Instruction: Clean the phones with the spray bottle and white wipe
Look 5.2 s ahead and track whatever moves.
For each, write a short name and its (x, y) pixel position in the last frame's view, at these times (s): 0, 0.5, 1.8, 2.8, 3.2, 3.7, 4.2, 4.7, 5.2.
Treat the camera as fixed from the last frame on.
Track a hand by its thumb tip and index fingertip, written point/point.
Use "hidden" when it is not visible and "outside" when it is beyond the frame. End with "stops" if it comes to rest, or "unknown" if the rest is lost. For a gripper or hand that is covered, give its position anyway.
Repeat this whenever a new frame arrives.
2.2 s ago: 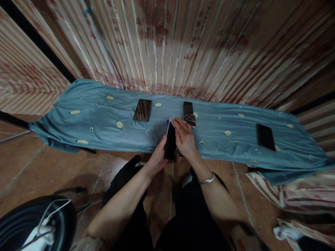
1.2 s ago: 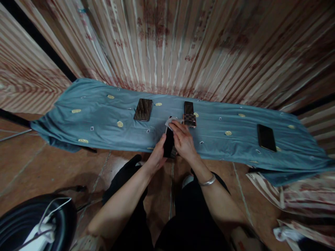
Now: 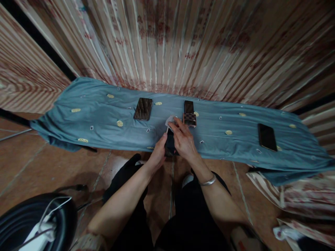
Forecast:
black smartphone with light edges: (170, 138) (171, 138) (169, 136) (169, 135) (169, 135) (168, 134) (165, 134) (164, 134) (162, 133)
white wipe: (171, 122) (171, 121) (170, 122) (170, 122) (171, 122) (170, 121) (167, 121) (165, 118) (162, 118)
left hand: (168, 131)/(175, 133) (169, 131)/(176, 133) (166, 130)/(174, 130) (167, 130)/(175, 131) (167, 130)/(173, 131) (165, 128)/(171, 129) (161, 130)/(167, 131) (159, 130)/(168, 134) (157, 129)/(166, 130)
right hand: (175, 133)/(166, 124) (176, 132)/(168, 120) (174, 132)/(167, 122) (175, 131)/(167, 122) (173, 132)/(167, 122) (172, 133)/(164, 122) (168, 134)/(161, 123) (167, 130)/(159, 121) (165, 127)/(156, 120)

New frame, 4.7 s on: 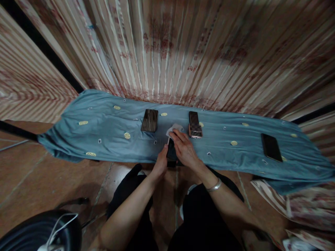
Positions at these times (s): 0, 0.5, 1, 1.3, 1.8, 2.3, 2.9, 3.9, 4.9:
black smartphone with light edges: (172, 146) (170, 144) (168, 148) (172, 148) (168, 137) (167, 136) (165, 137) (163, 137) (167, 141)
white wipe: (174, 130) (169, 130) (171, 142) (175, 142) (171, 137) (169, 138) (167, 140) (165, 142) (170, 137)
left hand: (167, 142)/(175, 145) (165, 140)/(173, 141) (161, 145)/(168, 143) (165, 143)/(174, 146) (157, 134)/(167, 139) (158, 133)/(168, 142) (153, 137)/(168, 140) (152, 136)/(165, 140) (159, 138)/(166, 139)
right hand: (176, 142)/(167, 133) (173, 139)/(164, 132) (172, 154)/(163, 145) (174, 155)/(165, 144) (168, 153)/(158, 142) (168, 156)/(159, 146) (166, 158)/(155, 148) (165, 160)/(154, 149) (170, 154)/(161, 143)

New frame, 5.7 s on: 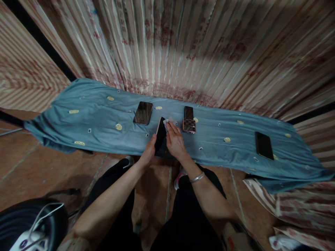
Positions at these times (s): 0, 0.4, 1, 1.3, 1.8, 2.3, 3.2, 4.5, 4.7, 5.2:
black smartphone with light edges: (160, 136) (161, 136) (159, 134) (158, 133) (157, 132) (157, 131) (156, 129) stops
white wipe: (168, 123) (167, 124) (165, 127) (165, 128) (164, 131) (164, 131) (160, 137) (156, 144) stops
right hand: (168, 133)/(163, 122) (169, 133)/(163, 122) (166, 135)/(161, 126) (166, 136)/(161, 128) (164, 139)/(158, 132) (164, 141)/(157, 134) (160, 144)/(152, 141) (155, 148)/(150, 148) stops

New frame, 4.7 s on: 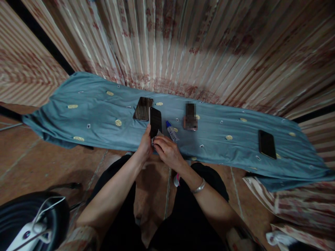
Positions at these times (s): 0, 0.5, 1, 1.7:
left hand: (149, 124)/(156, 126) (149, 119)/(156, 125) (151, 122)/(156, 127) (145, 119)/(156, 122)
right hand: (155, 144)/(150, 145) (157, 144)/(152, 145) (155, 144)/(151, 145) (162, 139)/(158, 140)

